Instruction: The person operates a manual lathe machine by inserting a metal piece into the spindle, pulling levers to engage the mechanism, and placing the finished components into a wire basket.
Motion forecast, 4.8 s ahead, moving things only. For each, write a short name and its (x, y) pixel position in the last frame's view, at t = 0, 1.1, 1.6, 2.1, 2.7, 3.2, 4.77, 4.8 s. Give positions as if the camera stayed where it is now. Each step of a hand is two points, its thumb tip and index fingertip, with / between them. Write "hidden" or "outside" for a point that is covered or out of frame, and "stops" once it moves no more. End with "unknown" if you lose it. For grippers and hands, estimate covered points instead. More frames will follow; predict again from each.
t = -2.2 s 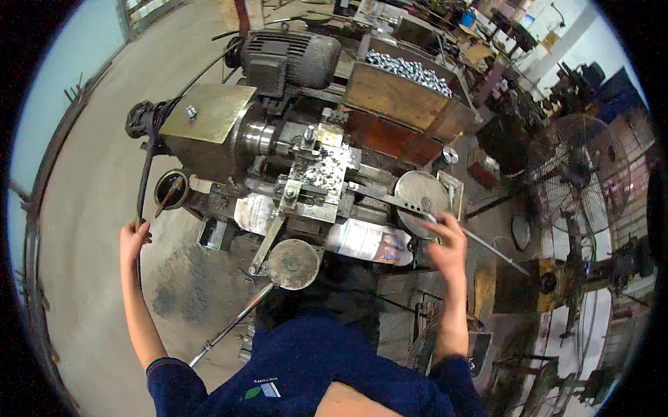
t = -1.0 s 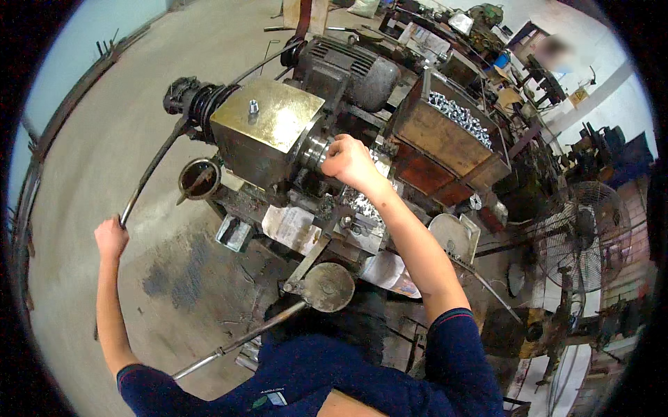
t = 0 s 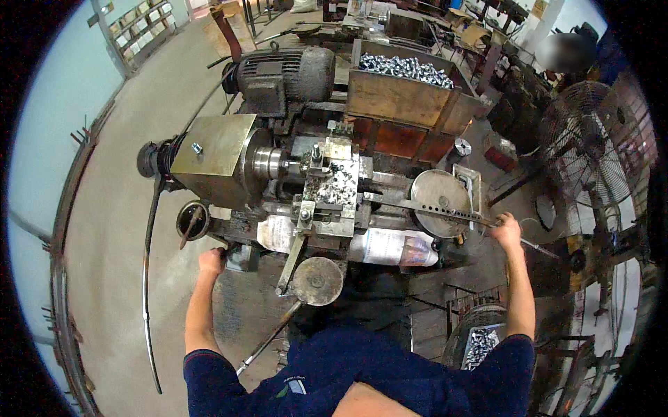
long curved clamping lever: (145, 271) (145, 271) (145, 271) (145, 271) (145, 271) (163, 274) (173, 222) (173, 222)
steel feed lever on round disc: (522, 241) (463, 283) (510, 252) (517, 239) (518, 254) stops
left hand: (225, 258)/(223, 252) (232, 280)/(229, 275) (235, 255)/(226, 246) (239, 259)/(232, 254) (195, 239)/(193, 232) (172, 279)/(163, 284) (177, 260)/(178, 262) (175, 261)/(176, 263)
right hand: (497, 232)/(501, 220) (463, 310)/(469, 307) (511, 259)/(516, 256) (513, 239)/(520, 232) (432, 214)/(427, 188) (301, 187)/(298, 174) (494, 355)/(497, 358) (493, 352)/(496, 355)

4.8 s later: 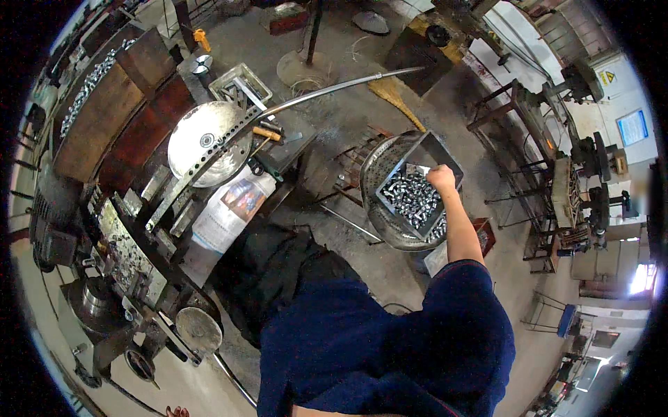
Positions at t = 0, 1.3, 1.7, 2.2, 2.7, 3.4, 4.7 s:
long curved clamping lever: (130, 397) (130, 397) (130, 397) (130, 397) (130, 397) outside outside
steel feed lever on round disc: (339, 87) (339, 87) (339, 87) (339, 87) (339, 87) (339, 87) (334, 120)
lathe tool carriage: (127, 261) (127, 261) (127, 261) (127, 261) (127, 261) (127, 261) (146, 238)
small shiny metal piece: hidden (349, 126) (147, 287) (147, 302) (104, 258) (99, 267) (106, 275)
left hand: (168, 408)/(173, 404) (147, 393)/(137, 383) (132, 305)/(155, 297) (142, 326)/(147, 318) outside outside (214, 377)/(210, 375)
right hand: (428, 175)/(434, 174) (357, 145)/(344, 131) (182, 322)/(147, 318) (168, 322)/(152, 322) (119, 276)/(112, 266) (107, 288)/(105, 280) (362, 123)/(363, 110)

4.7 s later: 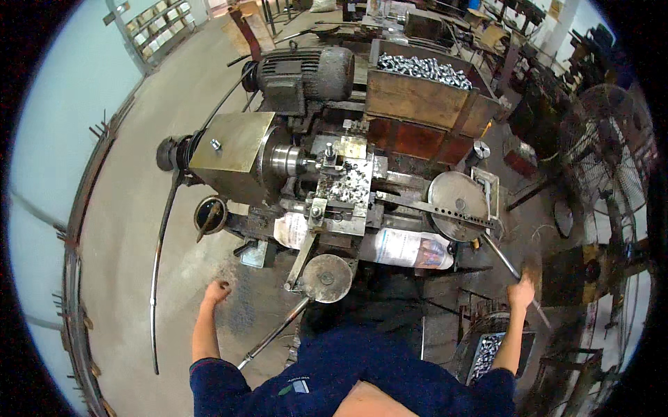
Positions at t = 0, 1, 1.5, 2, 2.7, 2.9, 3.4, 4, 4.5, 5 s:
long curved clamping lever: (157, 266) (157, 266) (157, 266) (157, 266) (170, 260) (177, 261) (178, 249) (175, 246) (181, 212) (179, 248)
steel feed lever on round disc: (514, 273) (505, 283) (528, 244) (536, 259) stops
small shiny metal piece: (305, 163) (305, 163) (305, 163) (305, 163) (302, 158) (304, 159) (391, 90) hidden hidden hidden
left hand: (230, 288)/(229, 283) (234, 266)/(231, 260) (256, 251)/(246, 255) (256, 261)/(249, 258) (175, 268)/(168, 272) (191, 270)/(183, 275) (190, 255)/(190, 254) (178, 248)/(178, 250) (177, 238)/(176, 244) (187, 250)/(187, 253)
right hand: (514, 289)/(522, 282) (508, 296)/(515, 295) (531, 247)/(533, 246) (490, 266)/(506, 248) (307, 183)/(307, 175) (310, 183)/(311, 175) (400, 123)/(399, 102) (498, 260)/(504, 242) (501, 357)/(502, 359) (500, 345)/(507, 344)

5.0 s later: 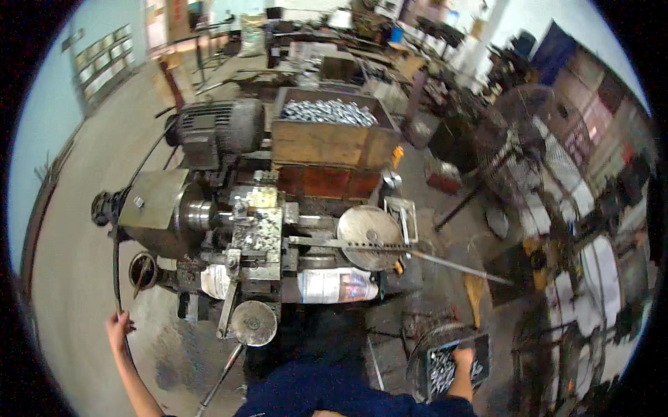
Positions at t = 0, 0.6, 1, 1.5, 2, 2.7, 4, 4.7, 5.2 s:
long curved clamping lever: (119, 308) (121, 308) (124, 325) (126, 335) (99, 329) (104, 325) stops
steel feed lever on round disc: (461, 267) (461, 267) (461, 267) (461, 267) (461, 267) (461, 267) (412, 313) (463, 262) (457, 263)
small shiny metal piece: hidden hidden (268, 230) (223, 212) (219, 210) (226, 215) stops
left hand: (126, 309)/(127, 312) (128, 313)/(130, 315) (136, 329)/(125, 321) (139, 346)/(132, 346) (103, 337)/(102, 338) (192, 313)/(187, 308) (180, 333)/(177, 327) (193, 304)/(183, 308) (191, 313)/(181, 309)
right hand: (456, 351)/(464, 349) (470, 315)/(468, 311) (286, 260)/(270, 243) (227, 234)/(227, 222) (220, 222)/(220, 215) (347, 232)/(339, 216) (415, 339)/(424, 334) (461, 267)/(466, 262) (447, 272)/(463, 255)

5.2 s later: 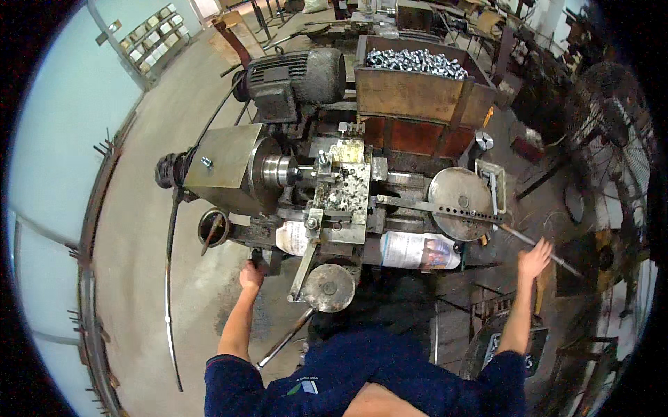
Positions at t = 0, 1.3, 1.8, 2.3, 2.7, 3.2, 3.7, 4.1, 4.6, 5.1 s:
long curved clamping lever: (168, 281) (183, 267) (185, 267) (187, 265) (188, 266) (185, 263) (186, 264) (190, 262) (204, 225) (204, 225)
steel feed lever on round disc: (539, 247) (540, 291) (540, 291) (540, 291) (543, 262) (535, 256) (535, 257) (542, 261) stops
small shiny metal piece: (303, 172) (300, 169) (346, 124) hidden hidden hidden hidden hidden hidden hidden
left hand: (263, 266)/(253, 262) (196, 271)/(195, 272) (197, 272)/(198, 274) (197, 271)/(198, 272) (198, 269)/(199, 271) (195, 271)/(195, 273) (196, 270)/(196, 272) (196, 265)/(196, 266) (197, 266)/(200, 260) (196, 271)/(200, 260)
right hand: (527, 254)/(545, 239) (312, 196)/(311, 182) (360, 155)/(364, 139) (450, 177)/(450, 151) (534, 229)/(538, 224) (522, 226)/(526, 225) (524, 229)/(527, 226) (527, 227)/(536, 221) (542, 350)/(545, 349) (516, 346)/(520, 349)

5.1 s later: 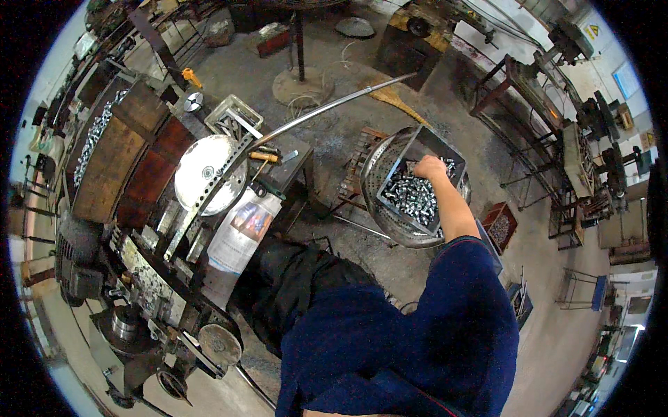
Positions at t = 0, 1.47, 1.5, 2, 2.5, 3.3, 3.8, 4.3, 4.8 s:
long curved clamping lever: (155, 410) outside outside outside outside outside outside stops
steel feed lever on round disc: (336, 102) (336, 102) (336, 102) (336, 102) (336, 102) (336, 102) (336, 102) (338, 104) (333, 181)
lathe tool carriage: (148, 281) (148, 281) (148, 281) (148, 281) (148, 281) (148, 281) (148, 281) (174, 258) (164, 274)
small shiny metal piece: hidden (323, 165) (312, 170) (151, 260) (134, 286) (127, 302) (133, 302) stops
left hand: outside/(191, 416) outside outside outside outside outside (222, 362)/(214, 363) (227, 382)/(219, 380) (246, 389)/(241, 387)
right hand: (419, 168)/(427, 164) (341, 153)/(326, 163) (324, 158)/(309, 170) (156, 280)/(150, 287) (141, 310)/(137, 301) (124, 323)/(122, 316) (186, 180)/(176, 176) (349, 109)/(353, 100) (369, 204)/(371, 190)

